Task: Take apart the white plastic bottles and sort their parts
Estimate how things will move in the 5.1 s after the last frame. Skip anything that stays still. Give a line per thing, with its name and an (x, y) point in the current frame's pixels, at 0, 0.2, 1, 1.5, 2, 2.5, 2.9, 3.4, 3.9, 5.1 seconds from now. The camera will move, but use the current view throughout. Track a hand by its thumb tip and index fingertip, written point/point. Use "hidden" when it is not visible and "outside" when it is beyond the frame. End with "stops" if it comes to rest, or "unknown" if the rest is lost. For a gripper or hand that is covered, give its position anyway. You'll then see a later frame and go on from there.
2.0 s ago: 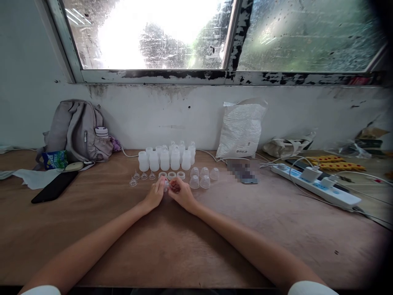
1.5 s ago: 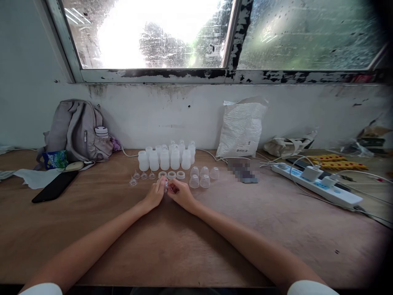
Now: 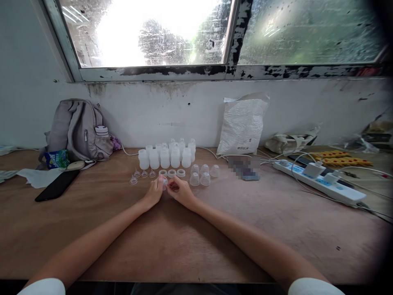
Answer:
clear silicone nipple: (166, 185) (167, 185) (166, 180) (166, 181) (165, 180) (165, 178) (144, 175) (139, 180) (139, 181) hidden
white plastic screw ring: (165, 185) (165, 185) (167, 179) (168, 181) (169, 178) (171, 175) (173, 180) stops
left hand: (161, 176)/(168, 182) (162, 177)/(168, 183) (165, 176)/(171, 175) (167, 176)/(172, 177) (168, 179)/(166, 175) (167, 180)/(164, 177) (152, 178)/(152, 173) (144, 183)/(142, 179) (144, 181)/(142, 177) (152, 182)/(145, 168)
right hand: (168, 188)/(168, 187) (169, 188)/(171, 189) (170, 182)/(171, 180) (171, 182)/(171, 181) (174, 183)/(171, 178) (171, 181)/(174, 171) (174, 185)/(170, 175) (176, 186)/(171, 178) (175, 186)/(171, 178) (162, 142)/(164, 138)

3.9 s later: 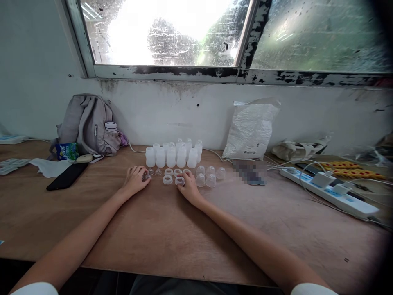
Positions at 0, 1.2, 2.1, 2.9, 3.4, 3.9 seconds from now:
white plastic bottle body: (171, 157) (169, 154) (170, 199) (171, 192) (172, 199) (186, 188)
clear dome cap: (172, 146) (178, 140) (187, 194) (193, 193) (191, 199) (203, 188)
white plastic screw ring: hidden (175, 145) (183, 194) (187, 193) (187, 199) (200, 187)
left hand: (150, 178)/(149, 173) (160, 179)/(153, 165) (173, 206)/(170, 194) (170, 184)/(168, 186) (172, 202)/(172, 193) unknown
right hand: (181, 185)/(177, 177) (172, 141)/(174, 137) (185, 180)/(185, 193) (198, 183)/(198, 198) (188, 184)/(184, 197) (203, 176)/(202, 188)

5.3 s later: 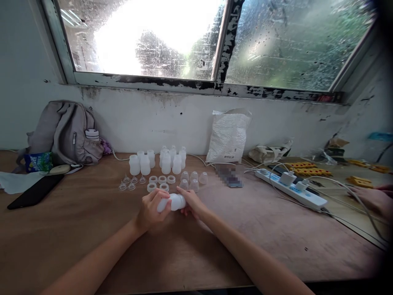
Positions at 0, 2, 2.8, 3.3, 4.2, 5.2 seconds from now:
white plastic bottle body: (168, 203) (165, 195) (158, 189) (159, 189) (164, 192) (169, 210)
clear dome cap: (184, 201) (205, 187) stops
white plastic screw ring: (181, 202) (179, 192) (170, 182) (172, 183) (177, 188) (181, 210)
clear silicone nipple: hidden (186, 191) (176, 178) (177, 181) (182, 188) hidden
left hand: (168, 200)/(168, 198) (162, 185)/(164, 188) (154, 182)/(157, 184) (154, 182)/(157, 185) (159, 182)/(160, 184) (167, 207)/(170, 205)
right hand: (177, 187)/(177, 197) (202, 181)/(204, 179) (184, 188)/(180, 180) (204, 187)/(199, 172) (178, 187)/(178, 185) (177, 227)/(176, 219)

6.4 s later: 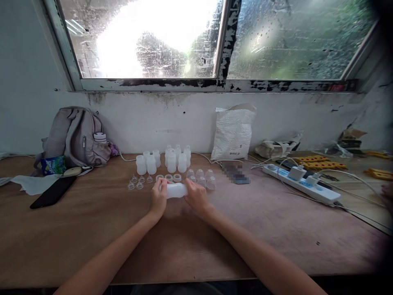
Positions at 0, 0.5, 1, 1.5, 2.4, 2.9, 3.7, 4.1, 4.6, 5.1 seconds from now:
white plastic bottle body: (174, 191) (177, 190) (179, 187) (179, 188) (172, 188) (172, 189) (173, 180) (167, 178) (162, 164) (161, 165)
white plastic screw ring: hidden hidden hidden hidden (187, 190) (186, 196) stops
left hand: (165, 180)/(170, 186) (179, 198)/(176, 186) (178, 197)/(177, 181) (176, 197)/(173, 176) (179, 197)/(173, 187) (177, 201)/(174, 183) (167, 182)/(170, 178) (171, 188)/(162, 175) (143, 173)/(143, 169) (145, 176)/(148, 172)
right hand: (188, 192)/(184, 188) (192, 192)/(188, 185) (193, 189)/(191, 184) (193, 188)/(191, 183) (182, 195)/(186, 184) (181, 199)/(185, 185) (183, 172)/(183, 173) (172, 165)/(175, 168) (160, 158)/(161, 158) (159, 159)/(160, 158)

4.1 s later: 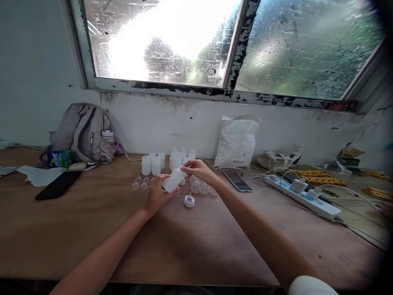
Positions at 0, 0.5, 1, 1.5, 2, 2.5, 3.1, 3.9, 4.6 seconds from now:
white plastic bottle body: (174, 180) (167, 166) stops
white plastic screw ring: (189, 202) (189, 202) (189, 202) (189, 202) (183, 201) (183, 202) (184, 203) (179, 197) (182, 196)
clear silicone nipple: (190, 198) (190, 198) (190, 198) (188, 199) (186, 201) (187, 202) (187, 202) (189, 200) (188, 206)
left hand: (177, 190)/(170, 176) (150, 173)/(150, 169) (151, 176)/(154, 173) (164, 184)/(169, 183) (186, 207)/(188, 197) (185, 208)/(187, 198) (185, 209)/(188, 198) (180, 203)/(183, 192) (183, 202)/(183, 189)
right hand: (181, 168)/(182, 170) (167, 160)/(168, 160) (165, 161)/(166, 160) (179, 192)/(182, 187) (186, 202)/(185, 197) (187, 203)/(187, 200) (188, 202)/(188, 200) (193, 204)/(188, 198) (193, 200)/(184, 196)

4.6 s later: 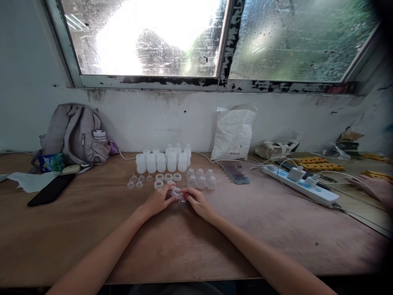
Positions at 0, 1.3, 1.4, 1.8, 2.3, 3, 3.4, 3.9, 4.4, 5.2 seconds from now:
white plastic screw ring: (176, 193) (179, 185) (178, 185) (179, 185) (179, 186) (180, 185) (180, 185) (180, 185) hidden hidden
clear silicone nipple: (182, 202) (161, 186) (152, 183) (144, 183) (144, 182) hidden hidden (150, 182) hidden hidden
white plastic bottle with cap: (170, 151) (170, 151) (170, 151) (170, 151) (170, 151) (170, 151) (169, 153) (172, 131) (178, 172) (173, 178)
left hand: (177, 198)/(177, 186) (168, 187)/(166, 182) (159, 182)/(157, 178) (150, 183)/(147, 181) (150, 183)/(146, 182) (167, 142)/(165, 143) (170, 146)/(167, 147) (160, 112)/(163, 115) (174, 143)/(181, 148) (173, 149)/(170, 151)
right hand: (187, 196)/(178, 192) (183, 188)/(179, 185) (183, 188)/(180, 185) (183, 189)/(181, 186) (184, 189)/(181, 186) (186, 189)/(182, 185) (186, 189)/(182, 185) (191, 167)/(188, 166) (176, 176)/(170, 178) (168, 187)/(170, 182)

